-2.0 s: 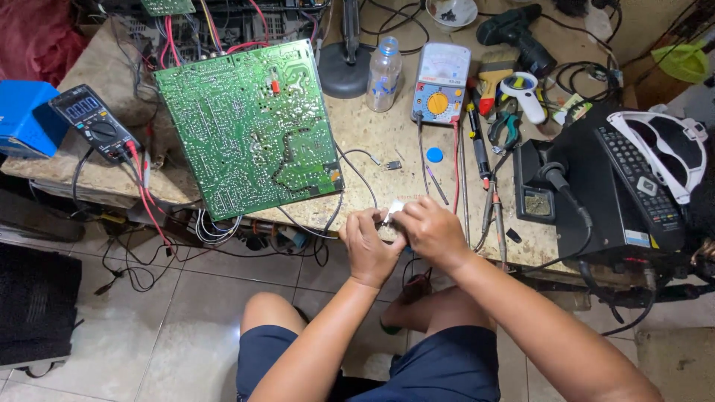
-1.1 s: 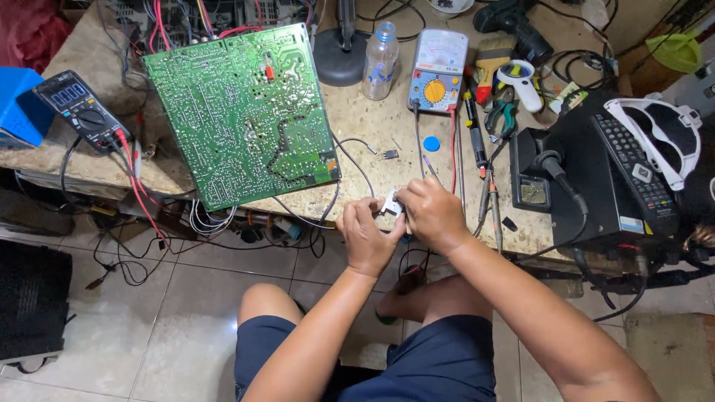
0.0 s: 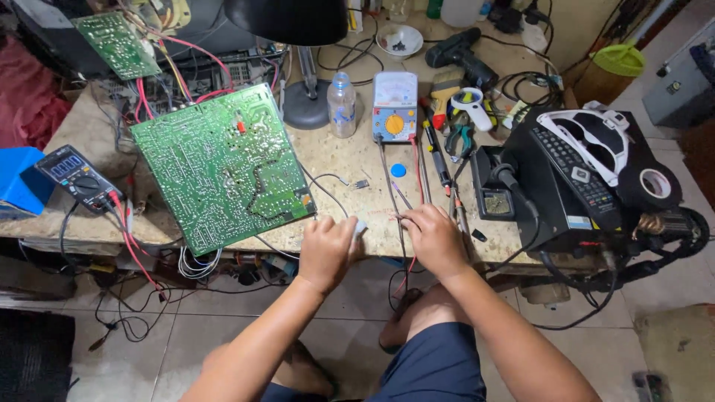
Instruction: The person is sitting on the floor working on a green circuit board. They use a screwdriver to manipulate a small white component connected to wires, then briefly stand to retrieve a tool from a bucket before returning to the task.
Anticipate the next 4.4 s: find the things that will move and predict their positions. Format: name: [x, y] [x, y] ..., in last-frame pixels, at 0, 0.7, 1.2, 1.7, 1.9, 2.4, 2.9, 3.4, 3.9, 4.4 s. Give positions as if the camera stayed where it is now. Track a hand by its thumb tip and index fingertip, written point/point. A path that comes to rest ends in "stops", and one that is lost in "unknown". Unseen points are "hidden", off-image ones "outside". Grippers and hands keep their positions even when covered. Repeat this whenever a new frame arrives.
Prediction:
small silver heatsink: [359, 228] [364, 241] [376, 239] [366, 226] [364, 224] [360, 225] [360, 228] [363, 221] [372, 220] [370, 221]
small black transistor: [362, 184] [362, 184] [363, 187] [366, 181] [354, 217] [354, 220] [354, 223] [357, 220] [366, 215] [366, 218]
left hand: [357, 240]/[354, 223] [367, 258]/[345, 230] [370, 254]/[365, 228] [357, 240]/[353, 209] [359, 240]/[345, 207] [362, 239]/[345, 203] [362, 239]/[347, 203] [360, 228]/[356, 213] [363, 223]/[364, 218] [364, 226]/[363, 222]
right hand: [403, 223]/[402, 217] [388, 244]/[383, 225] [372, 194]/[368, 183] [369, 185]/[366, 179] [367, 214]/[365, 209] [368, 225]/[369, 223] [363, 225]/[364, 223] [368, 228]/[367, 227] [375, 231]/[373, 213] [373, 231]/[373, 216]

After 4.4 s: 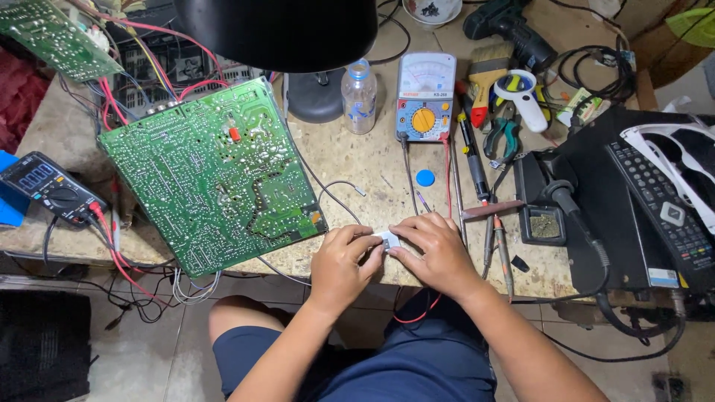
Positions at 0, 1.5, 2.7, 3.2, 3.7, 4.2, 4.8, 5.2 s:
small silver heatsink: [388, 240] [386, 243] [375, 238] [373, 243] [379, 238] stops
flat reddish-brown paste tube: [493, 209] [467, 214] hidden hidden hidden hidden hidden hidden
right hand: [390, 251]/[391, 233] [464, 223]/[458, 206] [383, 245]/[385, 248] [385, 241]/[384, 242] [390, 240]/[389, 242] [386, 241]/[385, 240] stops

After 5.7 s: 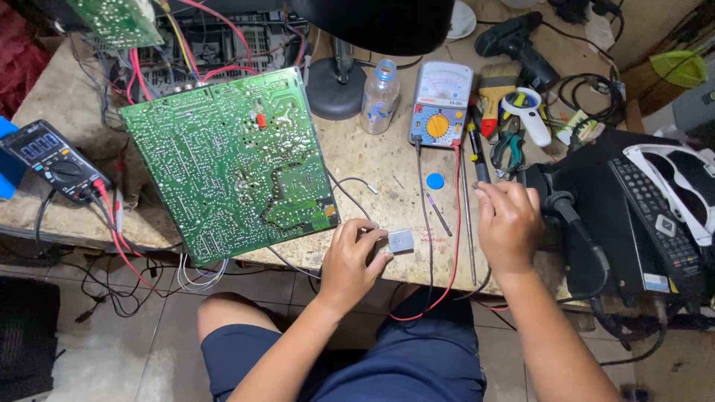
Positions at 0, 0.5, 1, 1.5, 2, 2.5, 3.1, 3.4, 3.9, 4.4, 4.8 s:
small black transistor: hidden [382, 234] [374, 231] [375, 230] [375, 231] [387, 236] [403, 243] stops
left hand: [390, 256]/[384, 235] [397, 258]/[386, 237] [382, 253]/[369, 226] [382, 244]/[372, 220] [376, 242]/[366, 216] [397, 253]/[398, 237] [403, 251]/[398, 219] stops
right hand: [475, 195]/[476, 190] [424, 248]/[437, 220] [440, 218]/[440, 214] [429, 199]/[424, 193] [417, 197]/[416, 194] [426, 228]/[422, 225] [418, 242]/[416, 241] [416, 241]/[412, 239] [415, 239]/[409, 240] [417, 250]/[409, 244] [420, 251]/[410, 245]

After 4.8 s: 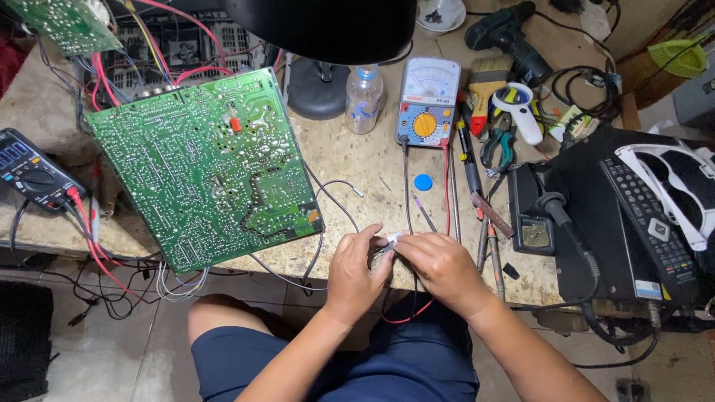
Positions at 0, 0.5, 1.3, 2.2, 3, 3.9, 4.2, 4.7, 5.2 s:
long screwdriver with black and red handle: [452, 160] [452, 160] [452, 160] [521, 114] [417, 141] [423, 161] [431, 162] [434, 161] [454, 148]
left hand: [390, 255]/[381, 226] [389, 255]/[381, 227] [383, 259]/[375, 220] [382, 258]/[373, 226] [385, 239]/[390, 231] [378, 247]/[385, 237] [378, 249]/[385, 239] [387, 248]/[389, 238] [392, 243]/[390, 233]
right hand: [406, 255]/[395, 248] [412, 255]/[394, 245] [446, 233]/[444, 228] [492, 187]/[480, 187] [395, 218]/[385, 215] [397, 224]/[394, 218] [396, 225]/[401, 223] [395, 227]/[402, 225] [461, 143]/outside

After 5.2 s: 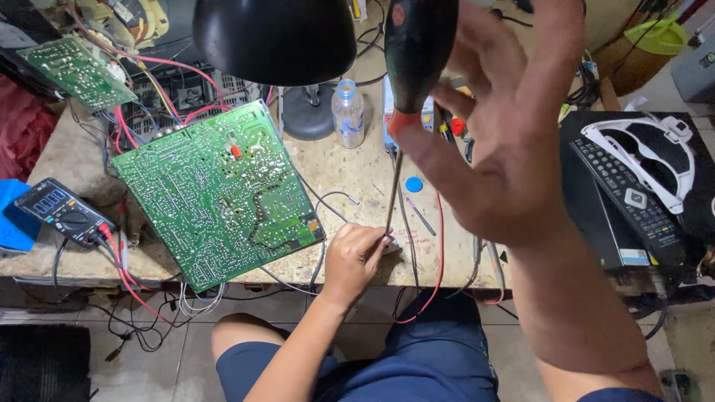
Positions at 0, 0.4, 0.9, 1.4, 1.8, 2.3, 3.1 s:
long screwdriver with black and red handle: [403, 138] [414, 140] [411, 145] [417, 157] [413, 155] [419, 154] [421, 147]
left hand: [389, 241]/[387, 232] [380, 250]/[377, 237] [381, 250]/[378, 242] [381, 250]/[378, 242] [380, 250]/[377, 241] [373, 252]/[374, 236] [379, 250]/[377, 242]
right hand: [400, 131]/[505, 1] [411, 87]/[433, 5] [393, 116]/outside [402, 142]/outside [392, 155]/outside [411, 149]/outside [423, 121]/outside

